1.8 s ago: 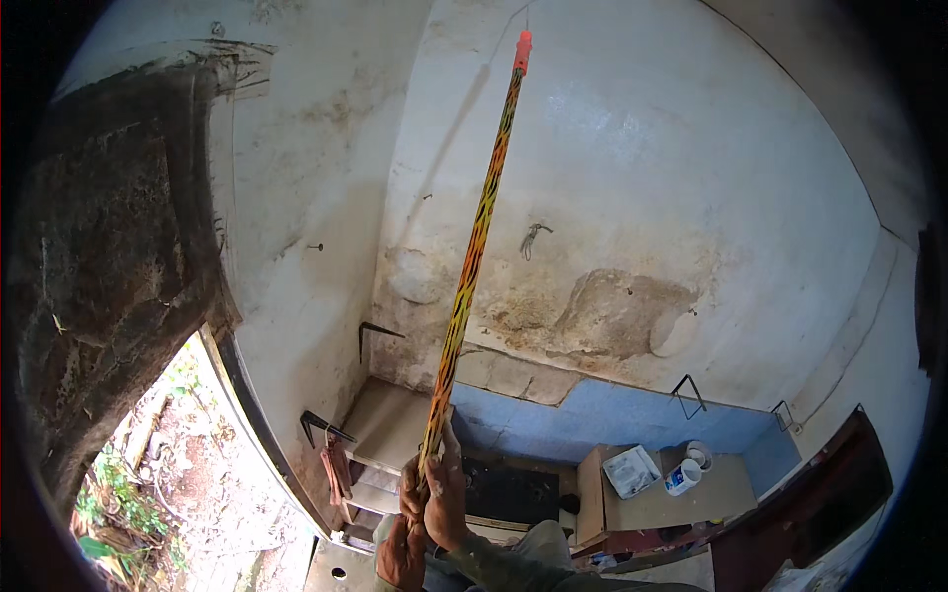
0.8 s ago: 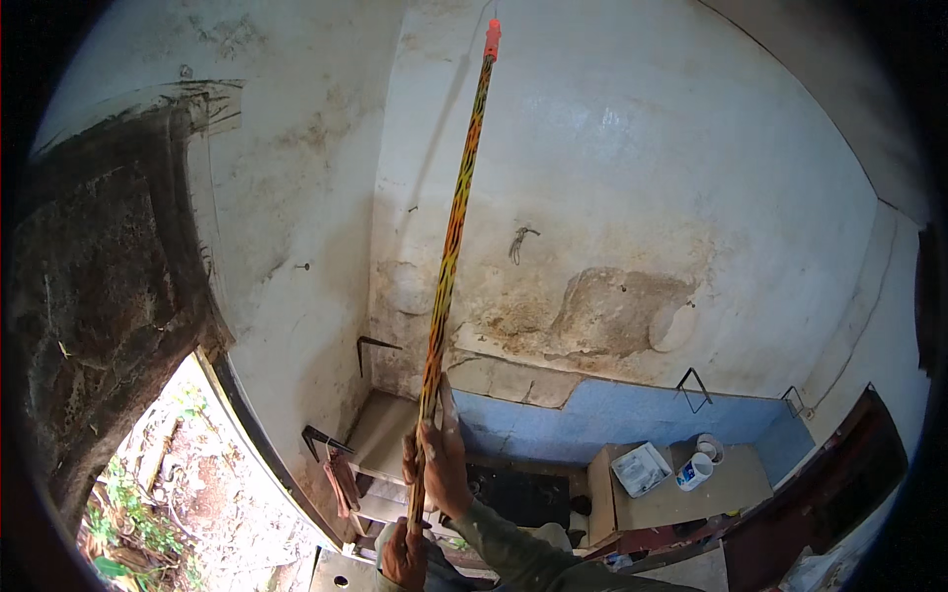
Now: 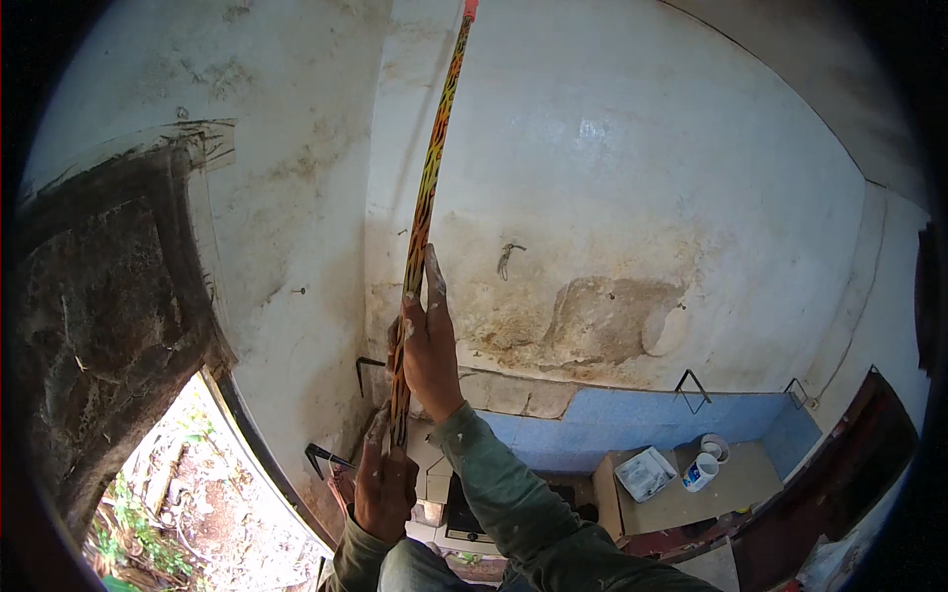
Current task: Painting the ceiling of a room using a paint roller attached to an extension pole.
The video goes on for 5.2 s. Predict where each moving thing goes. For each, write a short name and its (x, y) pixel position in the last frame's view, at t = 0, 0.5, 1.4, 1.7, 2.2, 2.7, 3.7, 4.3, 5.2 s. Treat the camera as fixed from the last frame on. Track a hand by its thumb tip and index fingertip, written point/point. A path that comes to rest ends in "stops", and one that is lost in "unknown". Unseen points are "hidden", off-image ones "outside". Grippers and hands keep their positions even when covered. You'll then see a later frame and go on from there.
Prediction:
paint roller on yellow-orange patterned extension pole: (428, 185) (414, 218) (400, 342) (403, 286) (397, 207) (403, 195) (390, 360) (407, 356) (401, 183)
left hand: (405, 465)/(388, 425) (394, 495)/(383, 472) (379, 565)/(387, 560) (376, 533)/(387, 530) (363, 432)/(381, 449) (369, 421)/(381, 422) (367, 586)/(372, 582) (383, 583)/(387, 584) (367, 447)/(366, 439)
right hand: (408, 299)/(428, 260) (391, 344)/(408, 309) (381, 515)/(398, 480) (380, 448)/(382, 428) (367, 359)/(366, 359) (373, 318)/(376, 303) (359, 481)/(376, 448) (378, 459)/(395, 430) (383, 224)/(399, 201)

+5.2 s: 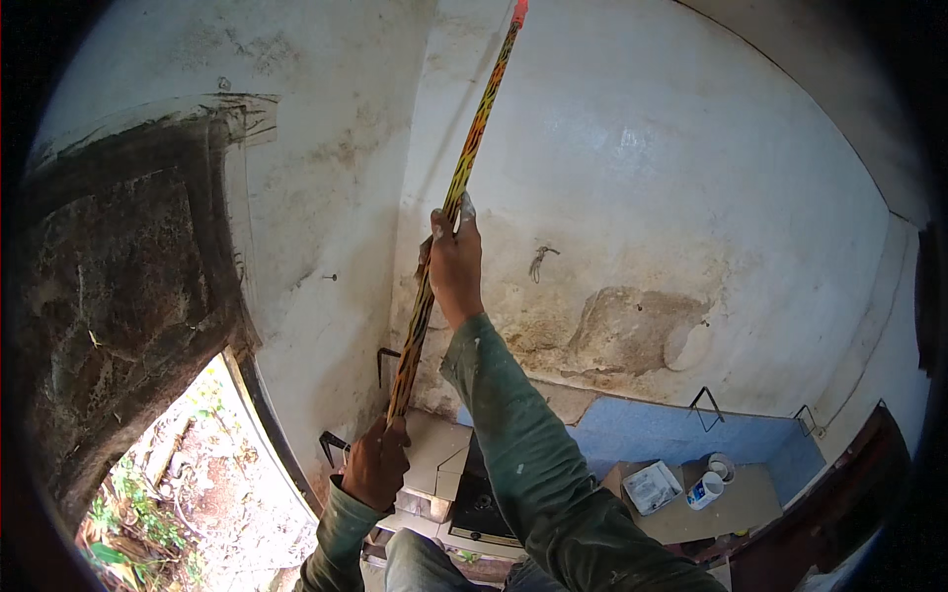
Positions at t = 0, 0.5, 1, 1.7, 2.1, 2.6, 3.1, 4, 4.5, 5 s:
paint roller on yellow-orange patterned extension pole: (461, 178) (459, 178) (461, 279) (457, 359) (467, 369) (492, 298) (503, 220) (501, 221) (470, 321) (455, 373)
left hand: (401, 445)/(400, 436) (400, 421)/(400, 431) (405, 516)/(409, 531) outside outside (437, 547)/(441, 555) (449, 462)/(452, 482) (447, 455)/(450, 477) (423, 560)/(418, 542) outside
right hand: (437, 218)/(452, 196) (433, 217)/(451, 194) (426, 365)/(429, 368) (414, 494)/(429, 466) (431, 491)/(443, 465) (463, 399)/(467, 381) (483, 274)/(494, 248) (478, 275)/(489, 254) (436, 435)/(440, 425) (414, 498)/(424, 473)

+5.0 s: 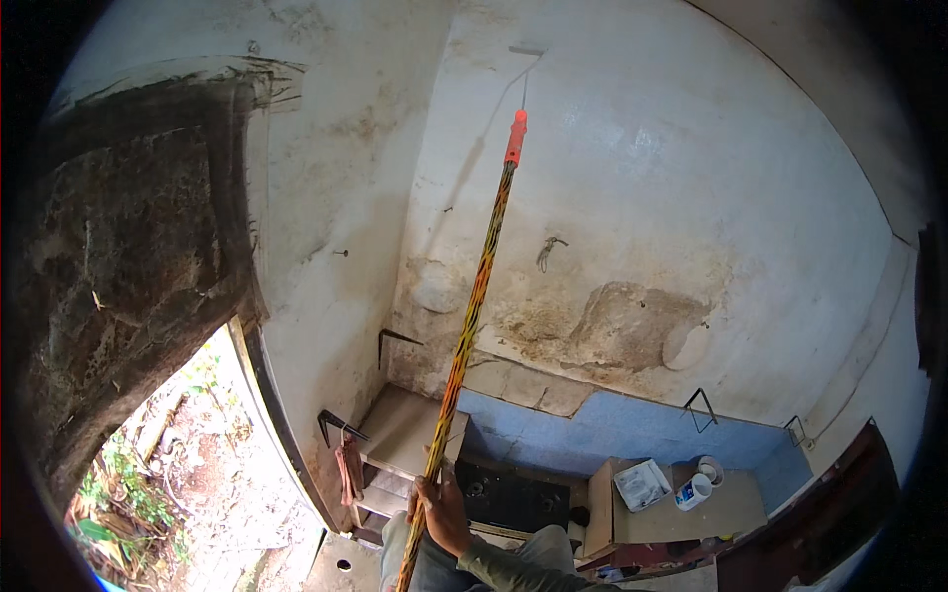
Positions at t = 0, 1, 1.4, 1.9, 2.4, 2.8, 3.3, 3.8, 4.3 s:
paint roller on yellow-orange patterned extension pole: (462, 355) (441, 311) (426, 262) (426, 190) (429, 132) (420, 167) (423, 274) (419, 325) (424, 235)
left hand: outside/(400, 585) (367, 544)/(368, 546) (352, 495)/(349, 512) (356, 418)/(352, 424) (353, 332)/(349, 360) (351, 371)/(353, 387) (358, 493)/(359, 507) (348, 542)/(348, 537) (355, 460)/(353, 474)
right hand: (419, 479)/(428, 454) (401, 406)/(397, 397) (391, 330)/(387, 325) (411, 210)/(406, 214) (418, 140)/(414, 149) (407, 177)/(409, 187) (387, 339)/(391, 337) (377, 417)/(378, 411) (402, 275)/(397, 271)

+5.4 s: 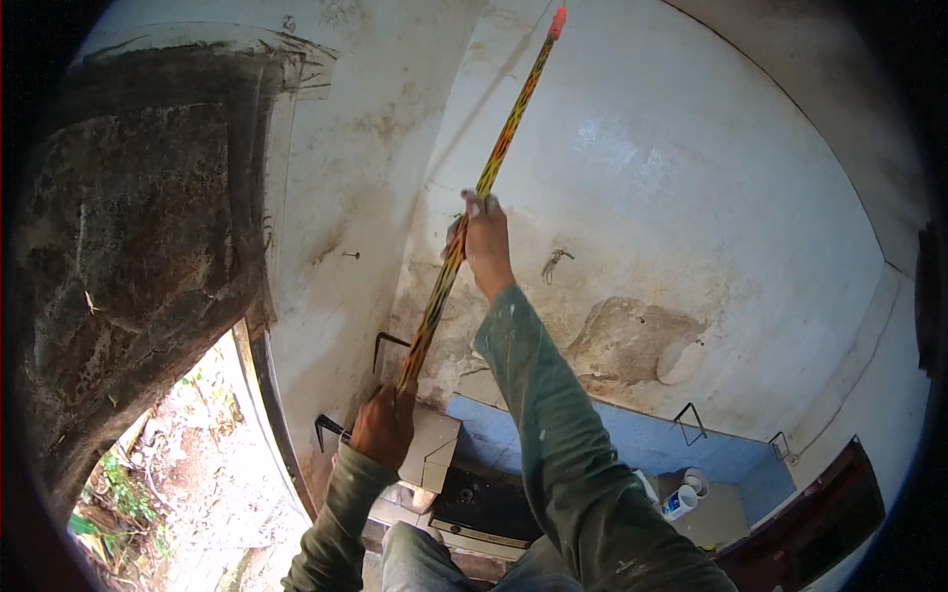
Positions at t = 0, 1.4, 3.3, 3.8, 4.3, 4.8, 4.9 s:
paint roller on yellow-orange patterned extension pole: (487, 179) (460, 255) (480, 398) (604, 474) (593, 554) (578, 573) (579, 573)
left hand: (419, 397)/(404, 401) (369, 485)/(364, 492) outside (321, 589)/outside (319, 591)/outside stops
right hand: (471, 192)/(463, 195) (431, 299)/(422, 298) (431, 516)/(431, 514) (657, 442)/(638, 446) (630, 526)/(619, 541) (599, 558)/(590, 568) (599, 557)/(591, 569)

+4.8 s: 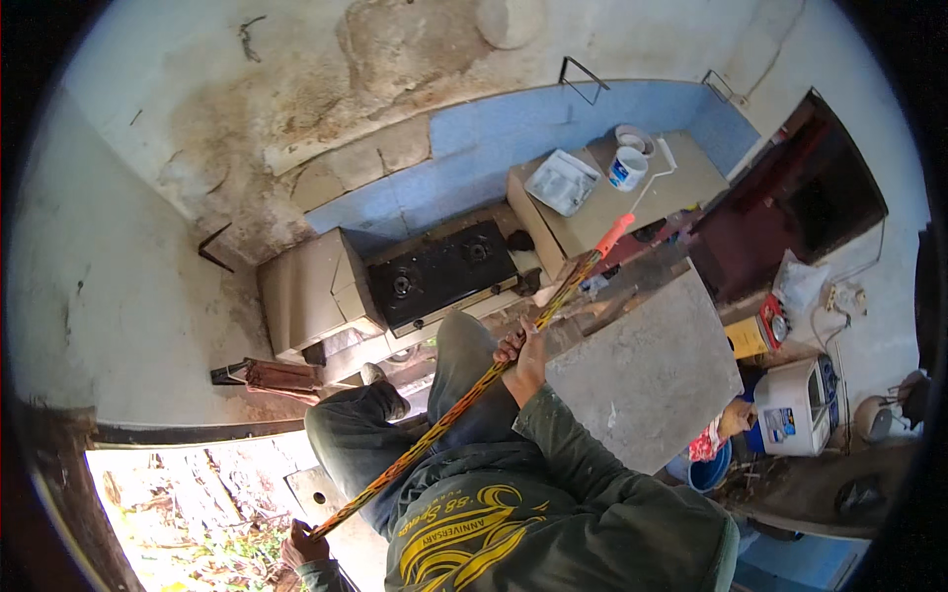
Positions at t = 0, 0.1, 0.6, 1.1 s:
paint roller on yellow-orange patterned extension pole: (511, 352) (514, 350) (500, 321) (497, 288)
left hand: (310, 529)/(307, 533) (312, 527)/(309, 532) (387, 494)/(368, 489) (411, 482)/(402, 432)
right hand: (528, 319)/(524, 338) (529, 316)/(527, 337) (496, 315)/(485, 330) (500, 283)/(491, 294)

